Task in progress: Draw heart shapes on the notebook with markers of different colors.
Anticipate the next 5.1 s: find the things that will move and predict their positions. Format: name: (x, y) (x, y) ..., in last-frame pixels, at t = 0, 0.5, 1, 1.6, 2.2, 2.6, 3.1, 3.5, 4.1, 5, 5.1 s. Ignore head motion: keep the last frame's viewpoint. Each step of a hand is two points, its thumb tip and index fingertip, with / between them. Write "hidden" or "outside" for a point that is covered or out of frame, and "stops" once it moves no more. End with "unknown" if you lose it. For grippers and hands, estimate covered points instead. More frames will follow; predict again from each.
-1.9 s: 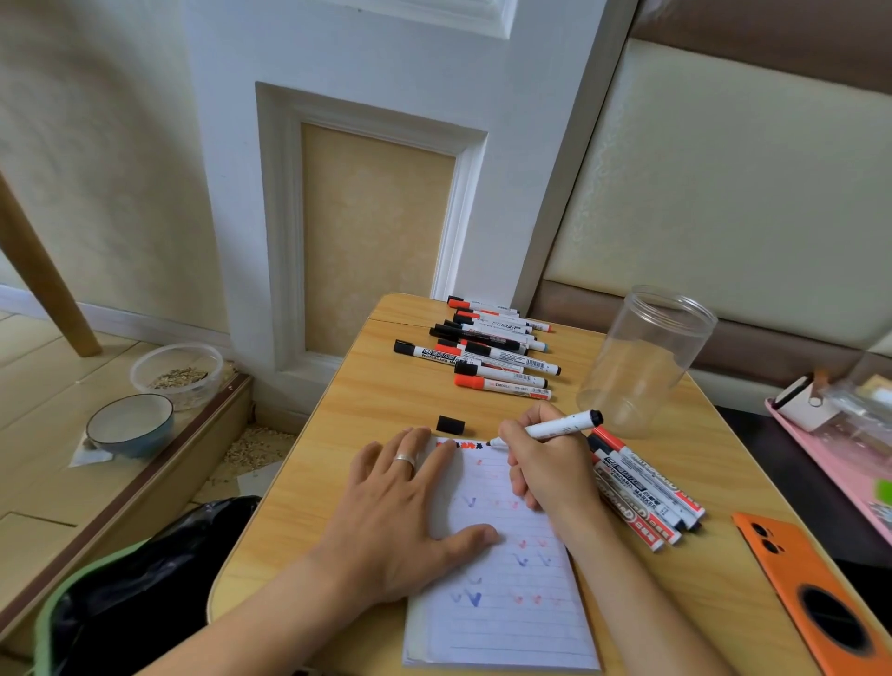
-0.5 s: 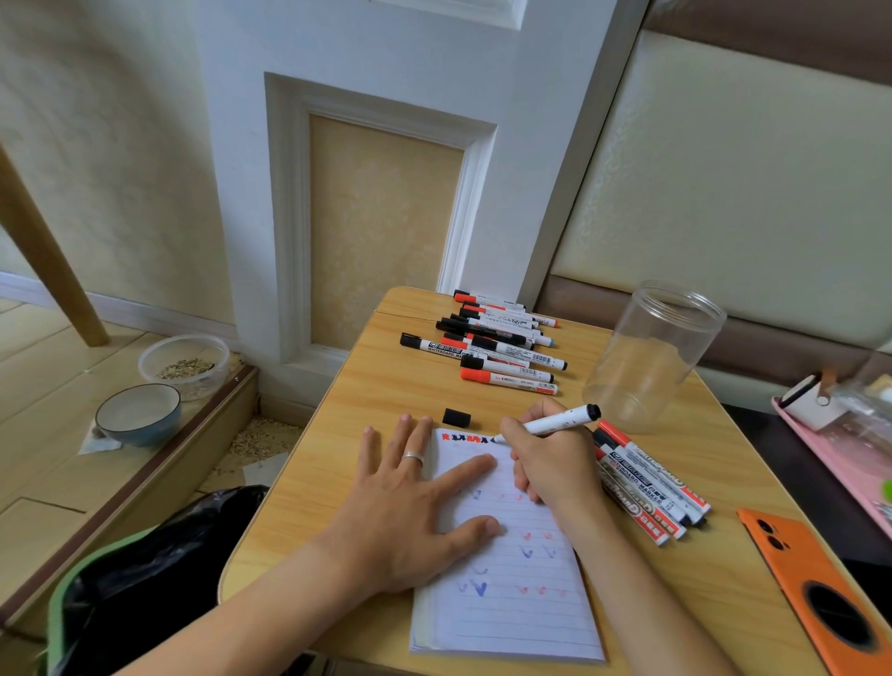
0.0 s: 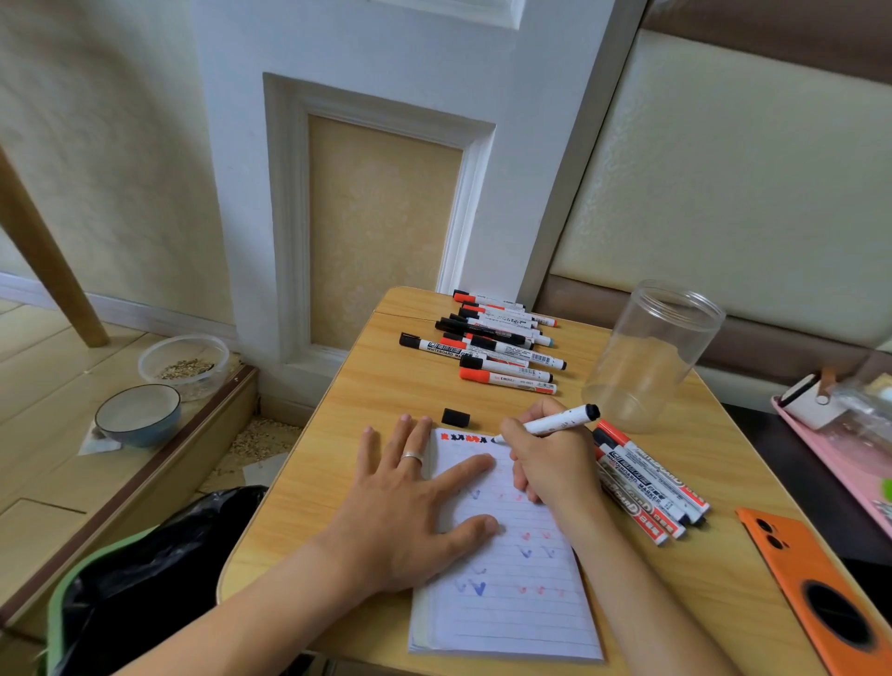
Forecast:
white marker with black end: (551, 424) (550, 424) (549, 424) (555, 431) (553, 425) (541, 427) (505, 411) (490, 427) (477, 428) (319, 405) (247, 431)
left hand: (495, 518)/(494, 447) (495, 518)/(493, 449) (497, 516)/(495, 447) (449, 410)/(455, 391) (455, 408)/(473, 397) (490, 423)/(493, 409) (465, 413)/(470, 404) (461, 422)/(460, 415) (460, 424)/(459, 430) (291, 434)/(294, 419) (221, 454)/(208, 448)
right hand: (506, 424)/(521, 433) (508, 426)/(523, 434) (505, 425)/(521, 435) (506, 417)/(526, 434) (499, 414)/(516, 422) (490, 420)/(503, 419) (517, 408)/(521, 413) (486, 432)/(489, 425) (473, 433)/(479, 431) (470, 443)/(480, 442) (469, 440)/(478, 441)

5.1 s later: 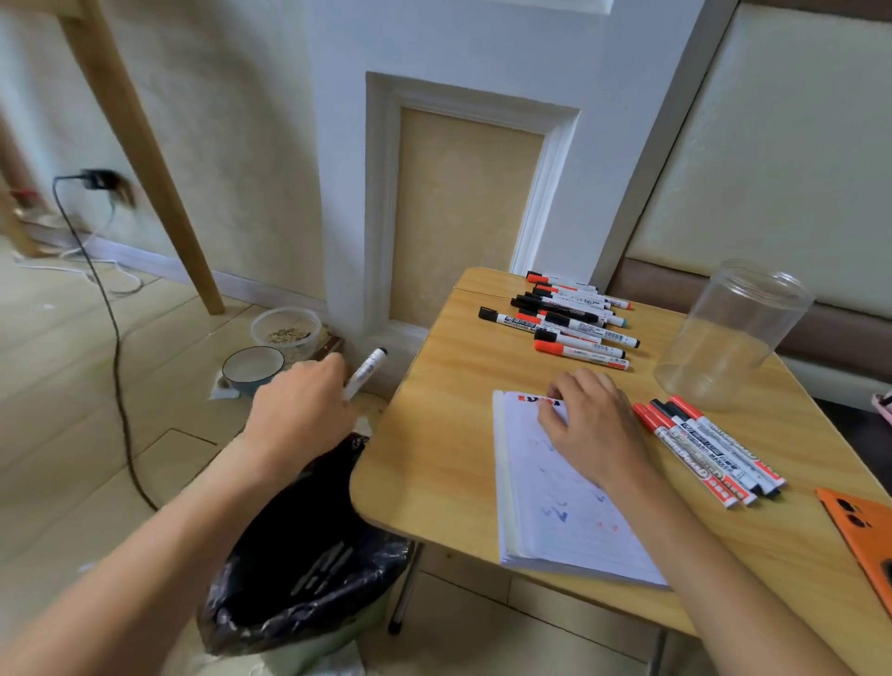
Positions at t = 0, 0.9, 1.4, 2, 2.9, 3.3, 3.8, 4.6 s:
red and white marker: (583, 355) (583, 355) (583, 355) (567, 346) (559, 399) (553, 402) (572, 404) (571, 404)
red marker cap: (548, 347) (548, 347) (548, 347) (550, 337) (548, 394) (543, 398) (532, 388) (530, 375)
left hand: (343, 391)/(334, 385) (485, 379)/(483, 356) (592, 460)/(551, 360) (589, 455)/(546, 355) (541, 382)/(553, 386) (533, 384)/(547, 393) (521, 373)/(534, 380) (527, 395)/(526, 373)
right hand: (546, 401)/(554, 403) (548, 400)/(557, 404) (585, 382)/(573, 376) (571, 347)/(572, 341) (553, 401)/(558, 405) (547, 402)/(555, 408) (545, 399)/(570, 406) (553, 398)/(576, 406)

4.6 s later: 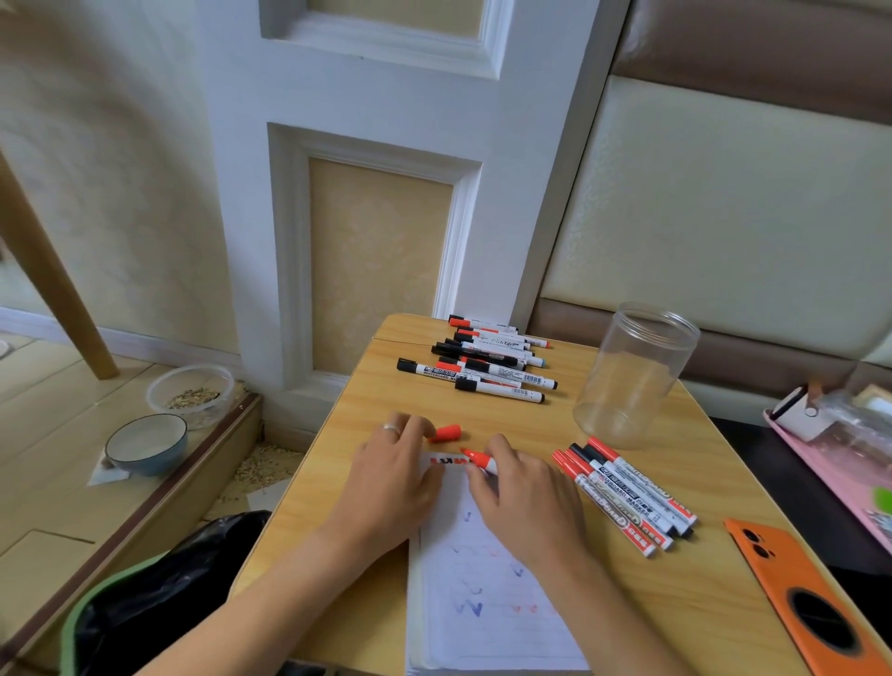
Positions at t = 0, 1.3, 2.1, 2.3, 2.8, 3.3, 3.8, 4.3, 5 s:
red and white marker: (488, 463) (536, 434) (537, 442) stops
left hand: (442, 458)/(440, 432) (499, 555)/(497, 471) (494, 553)/(488, 471) (494, 551)/(488, 471) (494, 552)/(489, 472) (493, 552)/(490, 472) (494, 552)/(490, 474) (487, 526)/(480, 467) (445, 425)/(455, 416)
right hand: (469, 459)/(493, 464) (497, 417)/(498, 412) (493, 442)/(509, 456) (492, 441)/(506, 455) (494, 439)/(508, 453) (491, 438)/(505, 455) (497, 438)/(509, 454) (496, 443)/(508, 458) (489, 431)/(497, 433)

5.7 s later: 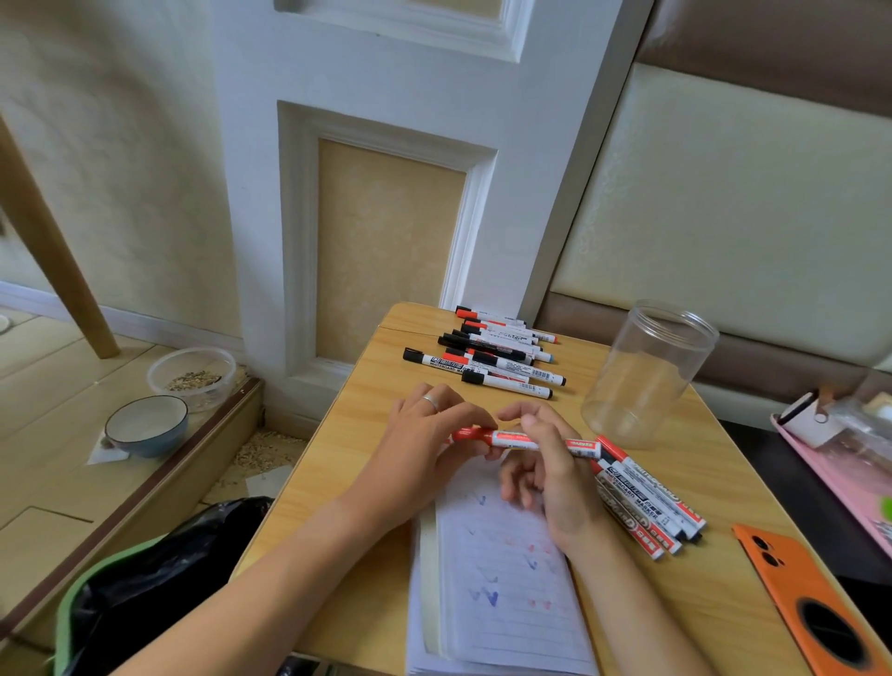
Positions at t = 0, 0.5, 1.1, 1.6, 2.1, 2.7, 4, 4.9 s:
red and white marker: (530, 442) (482, 445) (477, 457) (476, 458) (427, 439) (257, 449) hidden hidden
red marker cap: (467, 435) (444, 433) (435, 445) (436, 447) (378, 432) hidden hidden hidden
left hand: (489, 438)/(494, 425) (475, 454)/(473, 429) (458, 455)/(461, 446) (457, 453)/(454, 448) (408, 432)/(411, 425) (226, 461)/(220, 472) (478, 511)/(452, 417) (482, 510)/(434, 403)
right hand: (523, 421)/(499, 419) (492, 423)/(488, 440) (463, 459)/(471, 457) (463, 454)/(476, 458) (454, 467)/(463, 445) (442, 449)/(443, 454) (482, 420)/(476, 420) (490, 389)/(489, 377)

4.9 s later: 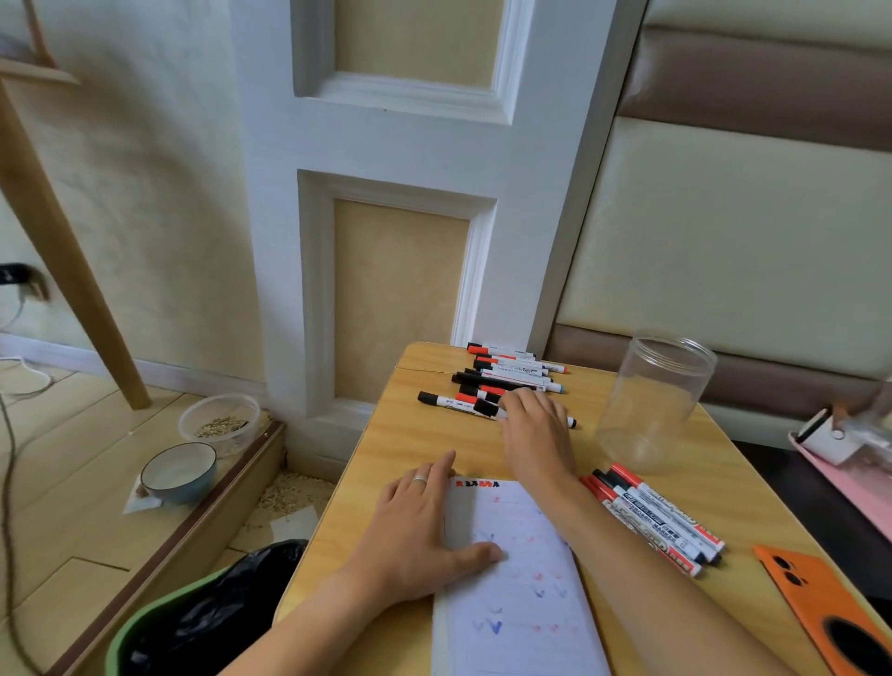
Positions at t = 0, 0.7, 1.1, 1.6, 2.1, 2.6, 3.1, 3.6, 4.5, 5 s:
white marker with black end: (505, 413) (506, 503) (503, 505) (498, 500) (498, 499) (498, 497) (498, 496) (496, 503) (535, 427) (554, 453)
black marker cap: (485, 407) (485, 500) (476, 499) hidden hidden hidden (454, 480) (462, 463) stops
left hand: (503, 540)/(452, 438) (502, 546)/(463, 447) (486, 516)/(481, 483) (480, 488)/(486, 492) (471, 499)/(484, 501) (468, 495)/(484, 501) (461, 487)/(473, 481) (459, 457)/(472, 446) (519, 568)/(514, 510) (513, 576)/(511, 495)
right hand: (504, 422)/(502, 410) (508, 508)/(506, 495) (498, 504)/(500, 504) (489, 517)/(500, 511) (477, 522)/(492, 509) (486, 509)/(490, 508) (498, 498)/(512, 505) (489, 510)/(501, 510) (523, 440)/(517, 417) (509, 452)/(518, 465)

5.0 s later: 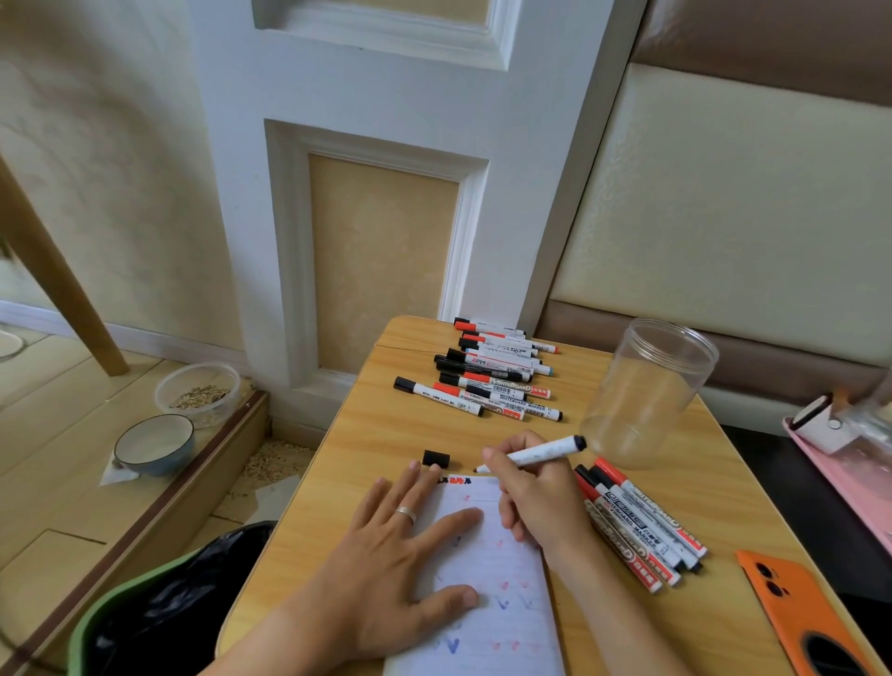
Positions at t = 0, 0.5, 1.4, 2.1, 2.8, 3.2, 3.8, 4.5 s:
white marker with black end: (534, 454) (535, 465) (532, 463) (527, 461) (528, 464) (525, 473) (516, 475) (502, 480)
left hand: (480, 592)/(484, 501) (481, 590)/(474, 489) (479, 588)/(483, 502) (480, 588)/(484, 503) (477, 587)/(482, 505) (479, 590)/(479, 500) (438, 459)/(442, 450) (443, 475)/(457, 466)
right hand: (486, 451)/(495, 464) (493, 460)/(506, 478) (490, 459)/(504, 477) (483, 458)/(498, 474) (484, 463)/(499, 481) (481, 467)/(495, 480) (480, 468)/(483, 478) (479, 465)/(478, 479)

